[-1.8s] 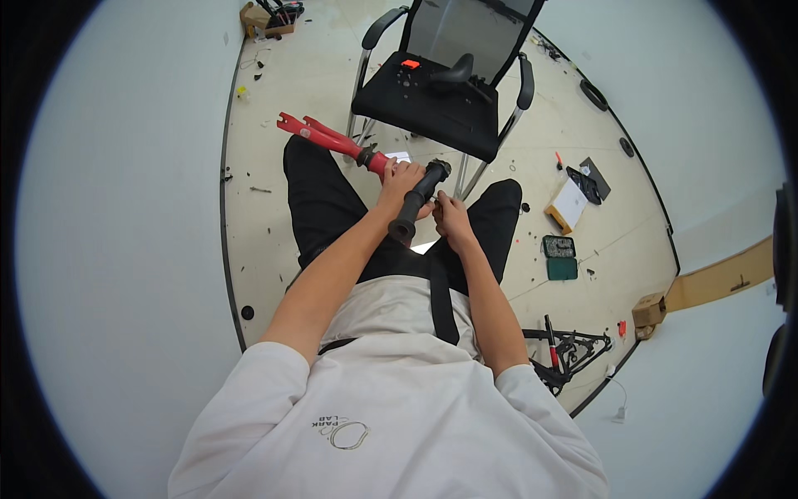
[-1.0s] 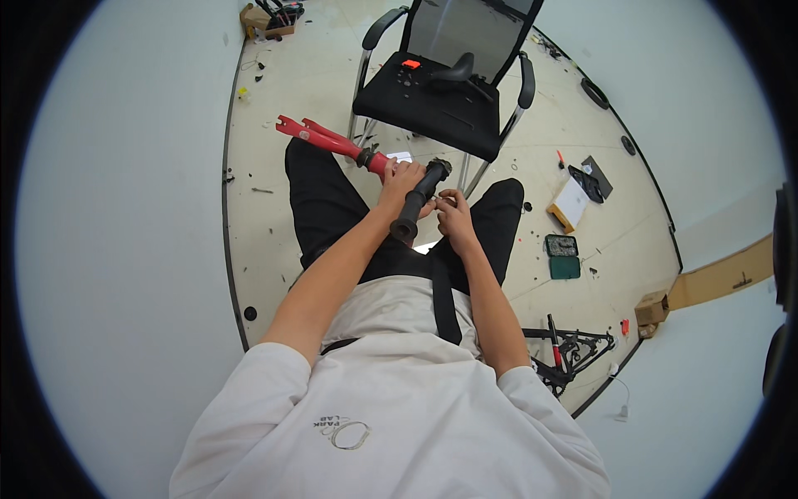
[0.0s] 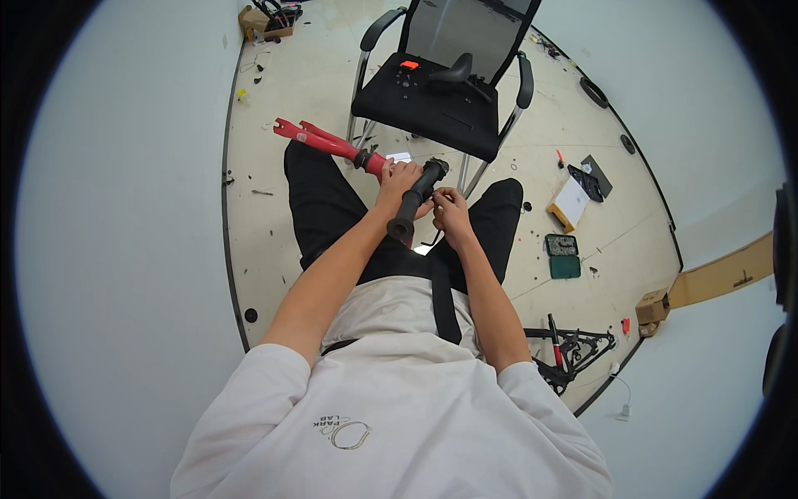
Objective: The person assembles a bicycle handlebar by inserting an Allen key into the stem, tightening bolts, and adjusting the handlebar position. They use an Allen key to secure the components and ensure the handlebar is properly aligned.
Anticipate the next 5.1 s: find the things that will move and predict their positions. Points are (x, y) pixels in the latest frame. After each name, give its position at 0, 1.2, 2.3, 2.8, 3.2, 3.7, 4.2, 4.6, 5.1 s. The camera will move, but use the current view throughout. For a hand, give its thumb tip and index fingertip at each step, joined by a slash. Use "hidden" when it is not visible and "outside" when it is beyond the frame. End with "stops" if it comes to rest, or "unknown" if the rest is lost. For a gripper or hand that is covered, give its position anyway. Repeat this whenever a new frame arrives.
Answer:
red bicycle frame: (421, 211) (401, 225) (401, 227) (397, 217) (388, 181) stops
red bicycle fork: (340, 147) (344, 147) (346, 145) (342, 139) (356, 143) (362, 144) (366, 146) stops
black handlebar with stem: (421, 190) (429, 173) (476, 180) (480, 78) (442, 83) (432, 83) stops
long black Allen key: (436, 235) (428, 236) (449, 219) (460, 180) (466, 159) (471, 140) hidden hidden hidden
left hand: (428, 202)/(422, 173) (408, 201)/(417, 176) (408, 197)/(414, 184) (402, 199)/(407, 186) (412, 207)/(417, 193) (416, 195)/(419, 191) (412, 208)/(422, 195) (419, 201)/(423, 195) (418, 201)/(422, 194)
right hand: (436, 194)/(435, 193) (415, 189)/(415, 193) (457, 175)/(459, 190) (470, 102)/(476, 123) (434, 101)/(450, 112) (456, 122)/(455, 126) (451, 126)/(453, 126) (447, 126)/(451, 126) (451, 117)/(456, 115)

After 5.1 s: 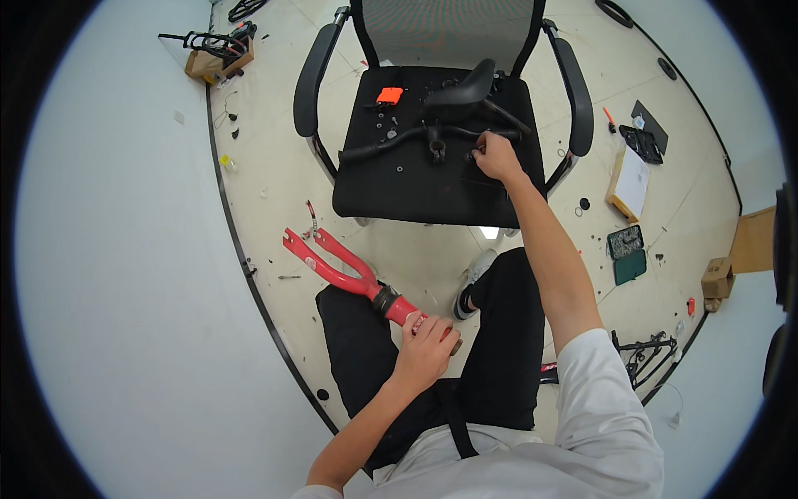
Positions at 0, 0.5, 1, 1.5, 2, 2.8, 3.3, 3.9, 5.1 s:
red bicycle frame: (410, 318) (424, 325) (449, 347) (422, 334) (413, 314) (421, 307) (407, 260) (397, 259) (241, 73)
red bicycle fork: (370, 287) (382, 286) (405, 236) (419, 120) (397, 135) stops
left hand: (450, 344)/(454, 336) (458, 360)/(463, 352) (484, 383)/(483, 377) (475, 368)/(471, 362) (464, 350)/(463, 340) (400, 327)/(407, 301) (393, 277)/(395, 250) (383, 270)/(375, 244) (323, 299)/(297, 244)
right hand: (473, 153)/(478, 145) (411, 285)/(405, 308) (391, 258)/(397, 254) (405, 130)/(420, 131) (411, 138)/(428, 127) (417, 327)/(422, 298) (404, 280)/(409, 251) (434, 272)/(448, 246) (329, 280)/(371, 264)

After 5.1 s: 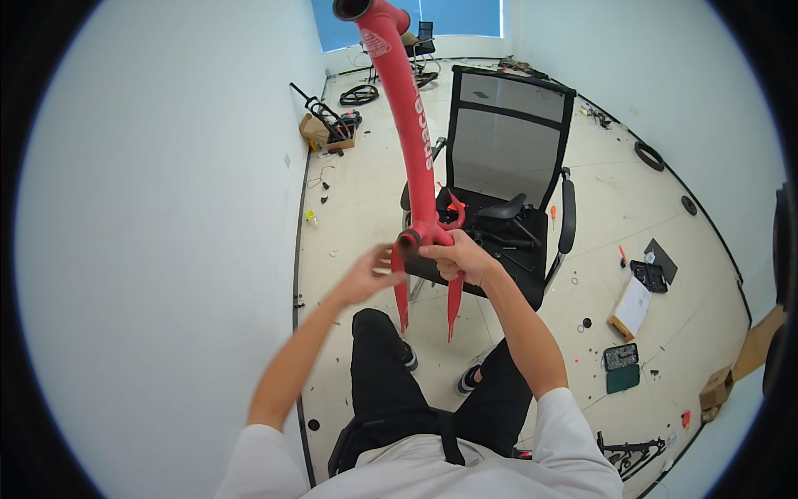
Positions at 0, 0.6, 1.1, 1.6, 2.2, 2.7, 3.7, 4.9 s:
red bicycle frame: (416, 156) (360, 198) (367, 289) (362, 306) (357, 310) (359, 311) (354, 307) (354, 307)
left hand: (403, 274)/(396, 248) (361, 259)/(353, 271) (374, 327)/(376, 336) (370, 341)/(373, 350) (367, 341)/(369, 348) (375, 351)/(372, 359) (357, 310)/(348, 310) (478, 248)/(477, 258)
right hand: (421, 251)/(440, 253) (376, 234)/(384, 242) (386, 323)/(388, 320) (384, 337)/(386, 335) (376, 331)/(377, 332) (374, 326)/(383, 323) (411, 302)/(413, 303) (502, 254)/(503, 254)

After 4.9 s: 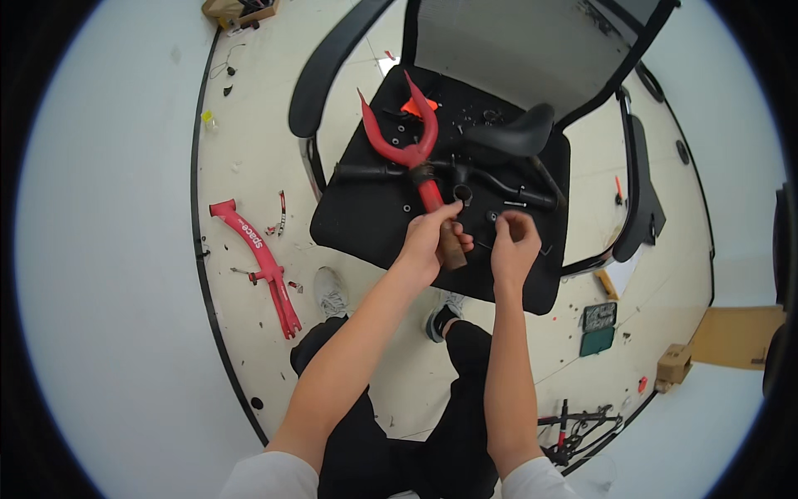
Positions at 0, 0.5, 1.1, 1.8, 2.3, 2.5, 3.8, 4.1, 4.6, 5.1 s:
red bicycle fork: (416, 160) (324, 264) (246, 337) (257, 343) (268, 332) stops
black handlebar with stem: (459, 173) (459, 173) (459, 173) (459, 173) (458, 168) (449, 168) (425, 233) (428, 245) (443, 256) (459, 260)
thin black Allen key: (484, 246) (484, 246) (484, 246) (484, 246) (484, 246) (484, 246) (513, 239) (480, 205) (479, 203) (485, 206)
left hand: (458, 200)/(455, 216) (345, 348)/(319, 365) (271, 342)/(269, 353) (274, 345)/(277, 348) (468, 189)/(426, 176) (453, 188)/(426, 182) (449, 241)/(433, 240) (443, 252)/(431, 251) (443, 270)/(440, 246) (452, 263)/(449, 243)
right hand: (500, 211)/(500, 210) (456, 205)/(460, 201) (463, 196)/(479, 187) (446, 212)/(467, 190) (508, 227)/(520, 217) (506, 232)/(515, 225) (517, 211)/(517, 209) (482, 178)/(468, 184) (482, 178)/(481, 205) (490, 178)/(482, 206)

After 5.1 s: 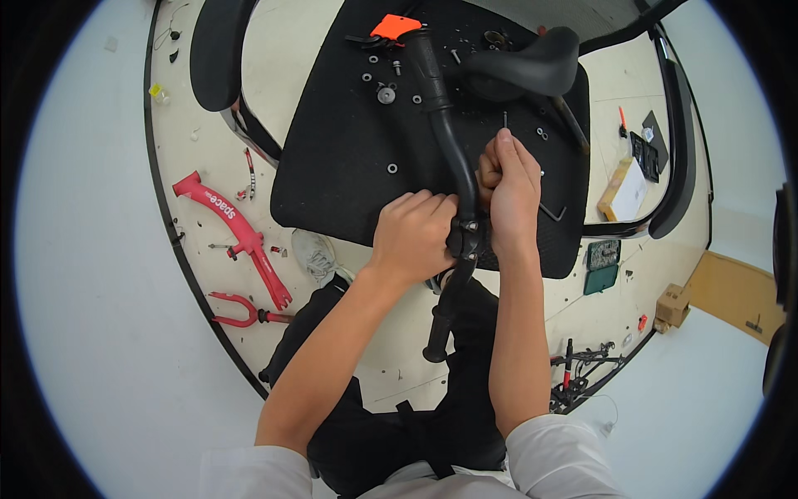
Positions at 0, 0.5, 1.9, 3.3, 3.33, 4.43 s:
thin black Allen key: (504, 168) (516, 174) (518, 180) (527, 184) (528, 184) (501, 216)
left hand: (457, 232)/(452, 208) (449, 230)/(448, 219) (452, 250)/(452, 229) (459, 245)/(453, 220) (459, 245)/(452, 219) (441, 234)/(441, 216)
right hand: (507, 126)/(497, 165) (516, 133)/(498, 151) (521, 123)/(530, 175) (541, 134)/(539, 171) (540, 134)/(538, 172) (528, 142)/(525, 174)

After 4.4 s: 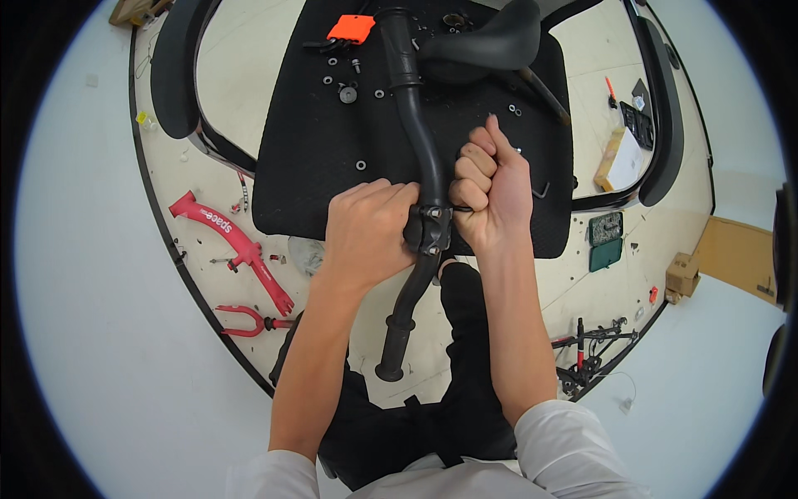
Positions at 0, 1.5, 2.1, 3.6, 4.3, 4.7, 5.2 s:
black handlebar with stem: (431, 228) (407, 175) (442, 188) (431, 177) (420, 163) (426, 168) (432, 161)
thin black Allen key: (474, 200) (483, 163) (498, 255) (491, 215) (518, 224) (505, 265) (493, 258)
left hand: (418, 225)/(414, 207) (437, 194)/(420, 189) (451, 207)/(429, 199) (431, 189)/(419, 182) (431, 184)/(425, 165) (431, 199)/(416, 191) (432, 197)/(416, 195)
right hand: (495, 119)/(495, 153) (554, 135)/(554, 190) (479, 215)/(491, 258) (459, 159)/(466, 149) (474, 176)/(468, 173) (469, 216)/(465, 202) (457, 195)/(450, 186)

